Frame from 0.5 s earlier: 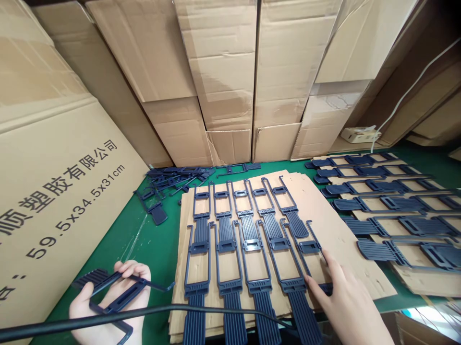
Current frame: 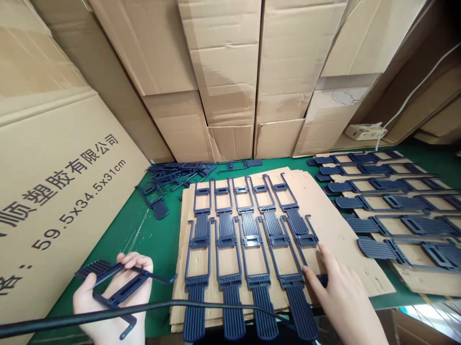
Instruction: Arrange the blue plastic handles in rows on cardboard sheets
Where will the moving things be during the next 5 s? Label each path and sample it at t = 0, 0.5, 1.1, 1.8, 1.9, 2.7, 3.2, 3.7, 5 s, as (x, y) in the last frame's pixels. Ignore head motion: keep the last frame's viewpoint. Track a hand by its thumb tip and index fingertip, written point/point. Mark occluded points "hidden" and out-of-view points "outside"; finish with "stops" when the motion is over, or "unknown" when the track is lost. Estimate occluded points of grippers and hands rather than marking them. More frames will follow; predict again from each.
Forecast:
blue plastic handle: (115, 286) (125, 235) (198, 260) (263, 246) (264, 245) (330, 210) (322, 207) (313, 204) (314, 200)
blue plastic handle: (153, 199) (153, 199) (153, 199) (153, 199) (153, 199) (153, 199) (153, 199) (153, 199) (138, 223)
left hand: (102, 275)/(115, 260) (127, 221)/(135, 223) (241, 252)/(196, 240) (265, 241)/(297, 249) (271, 254)/(308, 265) (156, 246)/(110, 234) (157, 244)/(129, 225) (157, 245)/(148, 229) (148, 249)/(137, 227)
right hand: (307, 266)/(320, 244) (312, 257)/(307, 244) (252, 270)/(241, 293) (283, 276)/(263, 278) (278, 280)/(263, 278) (327, 215)/(337, 205) (322, 212)/(325, 206) (316, 209)/(318, 204) (302, 262)/(296, 239)

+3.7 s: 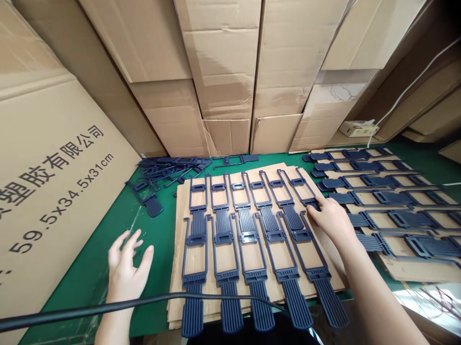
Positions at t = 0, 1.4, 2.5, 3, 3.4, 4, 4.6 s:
blue plastic handle: (147, 196) (130, 226) (423, 307) (364, 278) (355, 264) (348, 262) (346, 260)
left hand: (151, 245)/(141, 228) (143, 250)/(129, 227) (198, 276)/(200, 254) (190, 265)/(190, 244) (197, 264)/(186, 235) (200, 264)/(195, 238) (190, 256)/(185, 235)
right hand: (311, 204)/(313, 200) (300, 258)/(294, 236) (459, 290)/(374, 254) (351, 263)/(349, 243) (337, 254)/(358, 244) (332, 253)/(349, 243) (337, 256)/(344, 243)

